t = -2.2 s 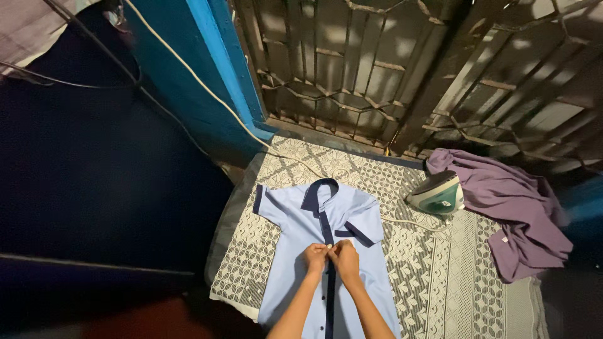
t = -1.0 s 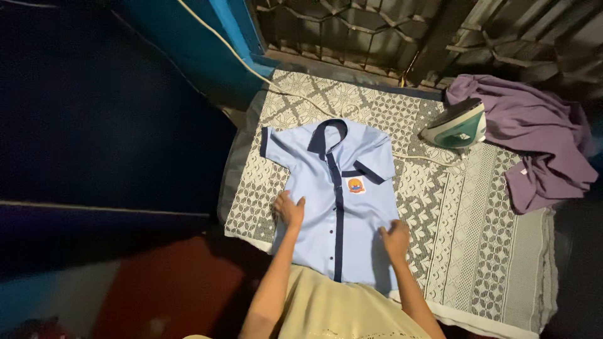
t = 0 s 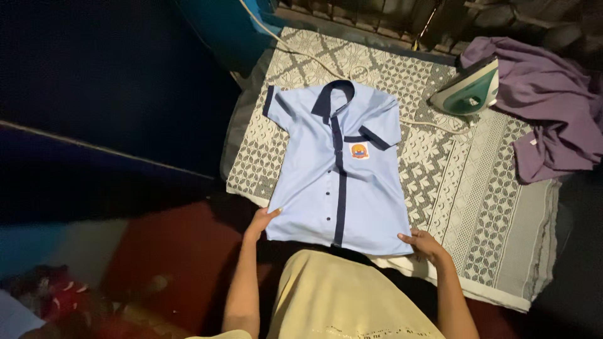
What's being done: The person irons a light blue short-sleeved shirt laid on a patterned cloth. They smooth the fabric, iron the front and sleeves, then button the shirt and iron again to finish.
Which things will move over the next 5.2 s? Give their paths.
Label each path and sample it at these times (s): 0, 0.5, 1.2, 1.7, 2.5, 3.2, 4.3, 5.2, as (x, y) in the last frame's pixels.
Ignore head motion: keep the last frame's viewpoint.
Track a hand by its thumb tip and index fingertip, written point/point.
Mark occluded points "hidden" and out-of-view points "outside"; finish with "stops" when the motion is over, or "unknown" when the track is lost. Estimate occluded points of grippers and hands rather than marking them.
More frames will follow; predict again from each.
left hand: (283, 209)/(284, 208) (295, 202)/(292, 199) (334, 181)/(334, 175) (335, 192)/(334, 186) (335, 191)/(334, 186) (338, 189)/(335, 189) stops
right hand: (397, 236)/(401, 241) (390, 214)/(397, 214) (358, 177)/(356, 174) (343, 185)/(351, 181) (339, 202)/(344, 198) (341, 190)/(343, 190) (342, 187)/(341, 189) (336, 189)/(338, 193)

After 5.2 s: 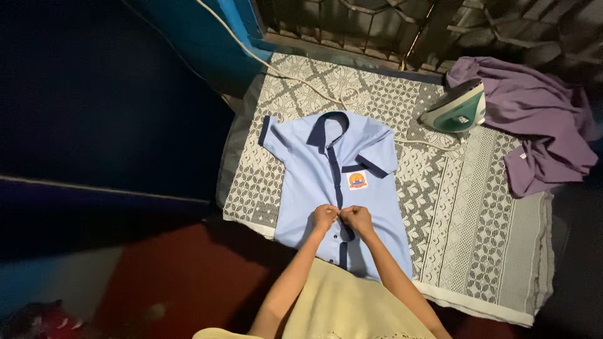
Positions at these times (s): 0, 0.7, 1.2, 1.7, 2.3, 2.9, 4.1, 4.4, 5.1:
light blue short-sleeved shirt with navy trim: (337, 190) (339, 190) (339, 191) (338, 191) (336, 191) (341, 194) (339, 189) (341, 165) (337, 159)
left hand: (338, 208)/(340, 209) (338, 208)/(338, 207) (340, 208)/(341, 207) (337, 207)/(336, 208) (333, 208)/(333, 207) (339, 208)/(338, 206) (296, 161)/(297, 160) (283, 126)/(285, 126) (332, 172)/(331, 166)
right hand: (339, 212)/(341, 215) (342, 212)/(345, 216) (343, 212)/(341, 211) (342, 215)/(343, 216) (336, 211)/(343, 211) (346, 206)/(346, 210) (388, 169)/(389, 168) (402, 131)/(404, 130) (339, 172)/(347, 164)

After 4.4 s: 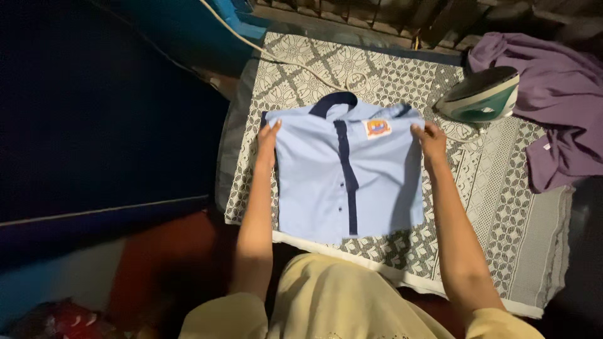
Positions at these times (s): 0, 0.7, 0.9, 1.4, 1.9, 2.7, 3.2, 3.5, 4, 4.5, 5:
left hand: (280, 123)/(282, 121) (334, 172)/(333, 165) (336, 175)/(333, 171) (339, 178)/(337, 177) (342, 175)/(341, 174) (341, 177)/(340, 176) (342, 177)/(337, 178) (346, 177)/(341, 177) (343, 177)/(341, 179) (342, 175)/(339, 175) (346, 172)/(341, 170)
right hand: (413, 126)/(416, 124) (343, 174)/(352, 164) (347, 172)/(350, 170) (345, 179)/(347, 179) (345, 180)/(344, 179) (346, 181)/(342, 183) (342, 186)/(342, 185) (341, 187)/(344, 187) (345, 186)/(346, 183) (339, 182)/(347, 183) (350, 174)/(349, 176)

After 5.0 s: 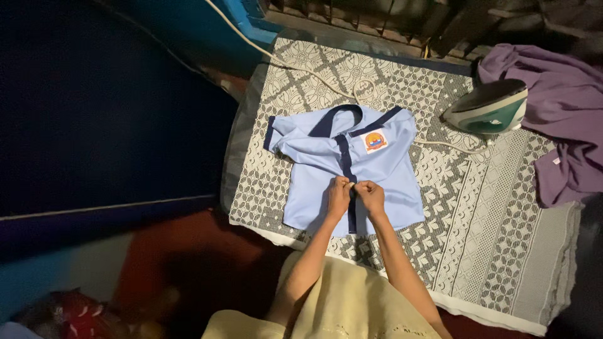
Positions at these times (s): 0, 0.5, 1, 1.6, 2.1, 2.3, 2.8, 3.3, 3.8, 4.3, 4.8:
left hand: (351, 181)/(346, 179) (342, 192)/(341, 189) (341, 196)/(340, 193) (343, 203)/(340, 203) (348, 207)/(346, 206) (351, 209)/(347, 208) (351, 210)/(351, 211) (352, 208)/(350, 210) (353, 206)/(350, 208) stops
right hand: (356, 184)/(355, 185) (364, 195)/(364, 196) (346, 198)/(357, 196) (350, 197)/(355, 191) (350, 214)/(356, 211) (349, 213)/(356, 212) (355, 211)/(355, 210) (353, 210)/(349, 212) (362, 210)/(356, 212) (362, 213)/(368, 212) (359, 210)/(357, 210)

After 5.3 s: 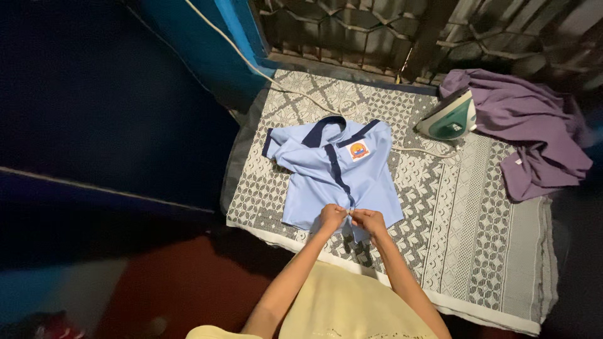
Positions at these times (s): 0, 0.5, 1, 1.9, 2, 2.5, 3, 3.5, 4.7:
light blue short-sleeved shirt with navy trim: (337, 176) (337, 174) (335, 176) (334, 172) (334, 172) (335, 171) (336, 174) (330, 188) (330, 184)
left hand: (348, 210)/(346, 211) (348, 208)/(347, 209) (349, 202)/(349, 202) (349, 201)/(344, 201) (348, 201)/(344, 201) (349, 201)/(346, 200) (308, 201)/(287, 198) (286, 240)/(283, 240) (280, 143)/(269, 133)
right hand: (352, 211)/(350, 213) (351, 211)/(348, 213) (352, 208)/(349, 209) (346, 210)/(352, 211) (346, 209)/(353, 209) (355, 202)/(354, 209) (384, 197)/(402, 193) (387, 242)/(394, 246) (416, 148)/(420, 154)

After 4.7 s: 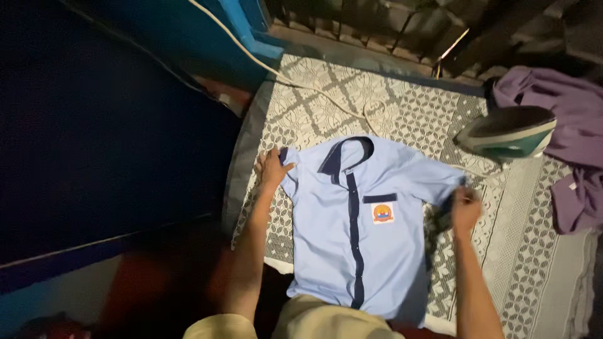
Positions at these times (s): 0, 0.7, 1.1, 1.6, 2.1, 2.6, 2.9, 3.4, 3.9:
light blue short-sleeved shirt with navy trim: (355, 224) (357, 219) (347, 175) (343, 179) (340, 191) (336, 205) (338, 204) (338, 193) (337, 194)
left hand: (292, 167)/(279, 153) (260, 155)/(256, 151) (240, 107)/(235, 103) (312, 178)/(291, 164) (290, 237)/(273, 228) (281, 255)/(270, 254) (292, 225)/(282, 213) (333, 124)/(320, 118) (329, 129)/(324, 129)
right hand: (459, 184)/(462, 190) (379, 144)/(373, 132) (386, 101)/(381, 85) (387, 187)/(409, 182) (388, 256)/(409, 250) (389, 281)/(407, 272) (385, 240)/(396, 228) (344, 196)/(355, 175) (445, 182)/(458, 176)

